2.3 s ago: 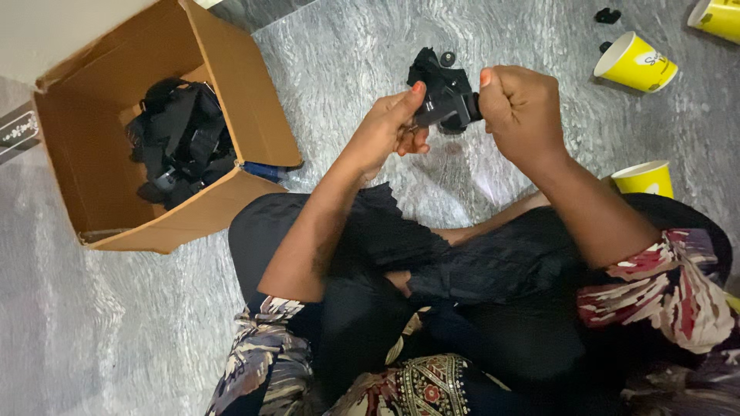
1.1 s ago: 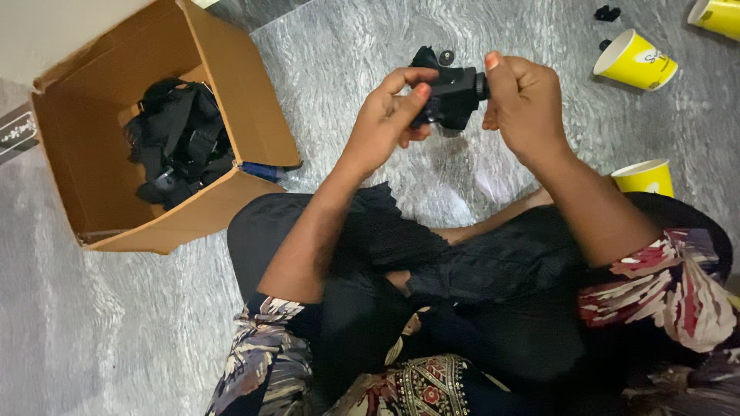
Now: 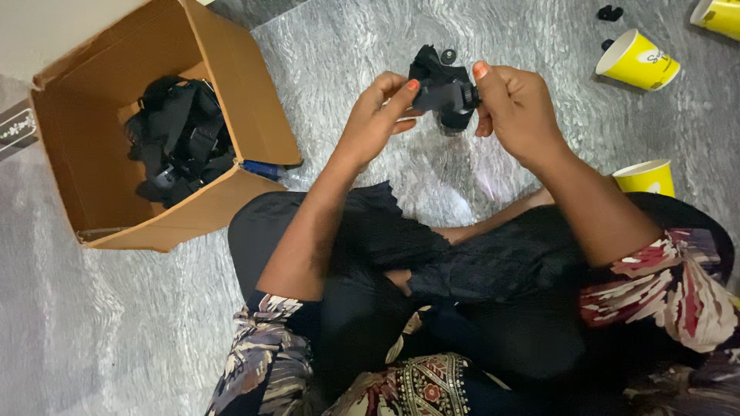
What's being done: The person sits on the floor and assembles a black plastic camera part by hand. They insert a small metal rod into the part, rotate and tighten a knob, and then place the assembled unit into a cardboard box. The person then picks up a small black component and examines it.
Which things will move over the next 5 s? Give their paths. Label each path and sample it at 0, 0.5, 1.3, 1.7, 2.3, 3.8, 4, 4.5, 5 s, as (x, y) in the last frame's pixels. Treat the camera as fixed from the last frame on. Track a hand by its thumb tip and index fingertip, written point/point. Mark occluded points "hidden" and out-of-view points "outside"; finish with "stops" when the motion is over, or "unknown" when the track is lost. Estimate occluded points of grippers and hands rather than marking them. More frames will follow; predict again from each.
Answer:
black plastic phone clamp: (439, 97) (451, 86) (452, 74) (430, 56) (436, 71) (464, 82) (464, 81) (460, 90) (451, 102)
black mount adapter knob: (474, 96) (488, 80) (488, 74) hidden hidden hidden hidden hidden hidden
small round black nut: hidden hidden hidden hidden (432, 163) hidden hidden (413, 89) (429, 100)
left hand: (412, 84)/(416, 87) (425, 101)/(420, 60) (417, 97)/(424, 68) (398, 76)/(406, 68) (403, 80)/(411, 77) (397, 181)/(397, 158) (396, 179)/(393, 167) (411, 98)/(410, 86) (422, 88)/(418, 67)
right hand: (479, 69)/(480, 113) (500, 54)/(490, 99) (498, 56)/(488, 88) (482, 79)/(490, 63) (474, 76)/(481, 48) (477, 87)/(487, 51) (464, 97)/(480, 49) (450, 117)/(467, 75) (435, 125)/(439, 80)

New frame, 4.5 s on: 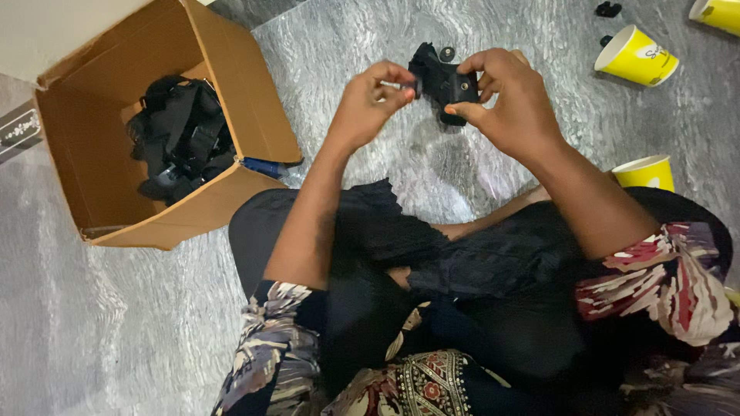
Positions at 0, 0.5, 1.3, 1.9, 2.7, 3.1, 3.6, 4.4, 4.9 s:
black plastic phone clamp: (459, 88) (450, 100) (461, 84) (427, 89) stops
black mount adapter knob: hidden hidden hidden (490, 64) (464, 81) stops
small round black nut: (413, 88) (428, 98) hidden hidden hidden hidden hidden hidden hidden
left hand: (411, 97)/(410, 85) (421, 86)/(417, 66) (440, 116)/(445, 84) (441, 116)/(440, 73) (438, 114)/(437, 70) stops
right hand: (450, 115)/(466, 73) (434, 123)/(437, 78) (446, 100)/(445, 70) (480, 79)/(477, 37) (452, 101)/(454, 65) (452, 104)/(451, 69) (450, 105)/(452, 74) (467, 85)/(467, 62) (484, 66)/(470, 77)

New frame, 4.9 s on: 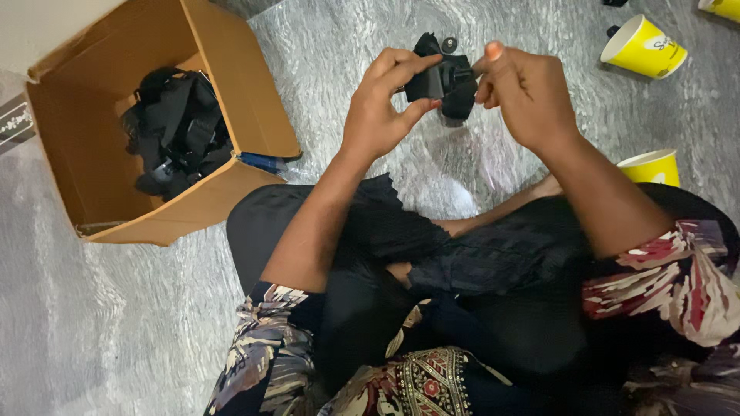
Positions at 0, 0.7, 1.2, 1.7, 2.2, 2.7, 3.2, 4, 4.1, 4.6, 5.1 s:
black plastic phone clamp: (427, 83) (425, 85) (427, 84) (431, 83) (432, 88) (433, 92) (143, 30) hidden hidden hidden hidden
black head strap mount: (454, 99) (454, 99) (454, 99) (454, 99) (454, 99) (454, 99) (454, 99) (443, 70) (441, 67) (423, 75) (408, 76)
left hand: (438, 106)/(439, 59) (435, 109)/(438, 61) (438, 109)/(440, 62) (434, 103)/(443, 57) (440, 111)/(440, 70) (445, 119)/(439, 74) (172, 19)/(129, 13) (400, 90)/(398, 54) (407, 101)/(404, 55) (428, 110)/(411, 74) (379, 88)/(391, 77)
right hand: (488, 59)/(473, 70) (458, 94)/(466, 69) (468, 72)/(479, 89) (475, 73)/(477, 98) (466, 83)/(477, 62) (463, 82)/(479, 84) (495, 51)/(484, 60) (447, 122)/(445, 105) (448, 109)/(444, 91) (453, 90)/(432, 56) (463, 65)/(452, 43)

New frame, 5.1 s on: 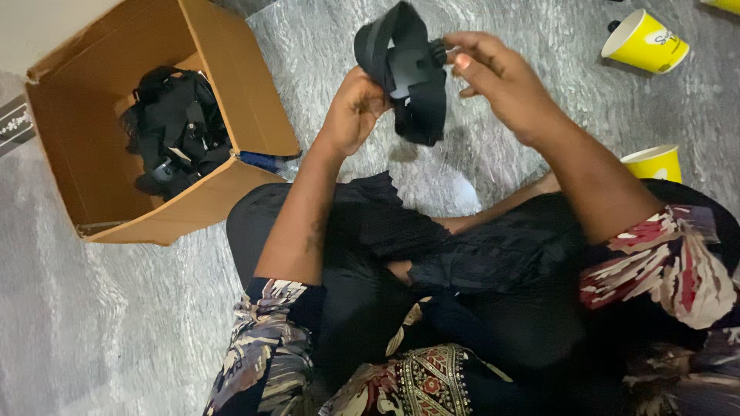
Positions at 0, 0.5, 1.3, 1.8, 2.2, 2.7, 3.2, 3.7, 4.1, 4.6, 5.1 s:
black head strap mount: (405, 75) (407, 73) (454, 88) (442, 98) (440, 102) (443, 92) (425, 94) (427, 81) (392, 56) (398, 49) (84, 48)
small metal screw: (451, 50) (433, 59) (430, 69) (423, 73) (421, 76) hidden hidden hidden hidden hidden (487, 59)
left hand: (378, 88)/(390, 78) (384, 91)/(398, 77) (430, 93)/(427, 60) (416, 76)/(420, 65) (419, 76)/(417, 66) (429, 90)/(422, 60) (415, 76)/(424, 48) (407, 66)/(400, 33) (344, 50)/(341, 21) (354, 48)/(347, 19) (77, 71)/(88, 59)
right hand: (460, 65)/(450, 44) (445, 95)/(435, 60) (454, 75)/(457, 61) (450, 80)/(448, 65) (448, 84)/(447, 68) (453, 76)/(455, 63) (438, 95)/(439, 92) (449, 85)/(443, 74) (430, 121)/(433, 64) (434, 92)/(445, 29) (470, 68)/(481, 35)

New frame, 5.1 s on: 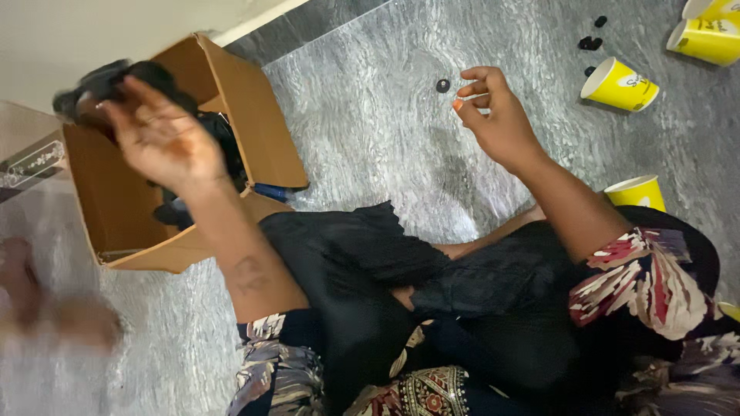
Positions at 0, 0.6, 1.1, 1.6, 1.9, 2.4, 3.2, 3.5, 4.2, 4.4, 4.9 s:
black head strap mount: (121, 92) (179, 104) stops
small round black nut: (443, 86) (443, 86) (443, 86) (450, 100) (454, 104) (447, 74) (479, 40) (476, 42) (476, 55) (480, 57) (473, 52)
small metal screw: (472, 97) hidden hidden hidden hidden (450, 83) (450, 117) (440, 118) (442, 115) (440, 116) (435, 118)
left hand: (108, 111)/(119, 101) (114, 106)/(97, 104) (425, 155)/(399, 106) (421, 181)/(418, 117) (427, 172)/(425, 114) (431, 95)/(432, 76) (435, 121)/(444, 101) (441, 127)/(443, 101) stops
right hand: (457, 105)/(466, 77) (465, 108)/(473, 86) (456, 138)/(452, 81) (451, 114)/(446, 105) (447, 109)/(447, 102) (448, 88)/(443, 74) (461, 112)/(462, 110) (452, 121)/(457, 113) (456, 110)/(448, 135) (453, 107)/(450, 134) (456, 104)/(450, 131)

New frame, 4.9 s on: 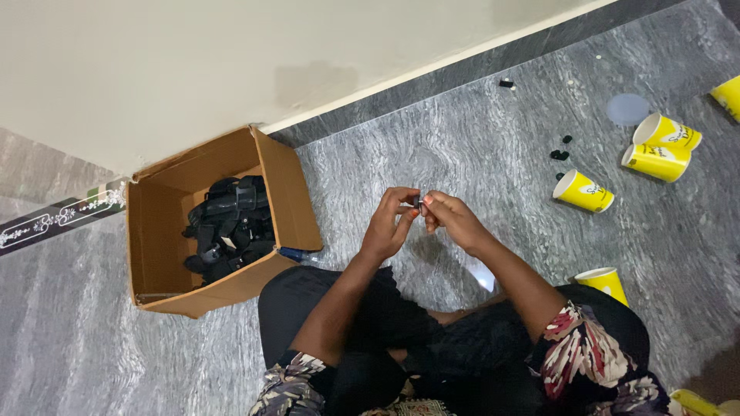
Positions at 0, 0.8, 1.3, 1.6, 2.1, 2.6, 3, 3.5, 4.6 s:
small metal screw: (412, 205) (417, 202) (421, 201) stops
right hand: (428, 196)/(423, 215) (425, 214)/(432, 218) (428, 208)/(427, 199) (428, 208)/(427, 197) (433, 204)/(432, 195) (430, 203)/(431, 198) (432, 199)/(431, 201) (433, 207)/(429, 193) (429, 204)/(430, 197)

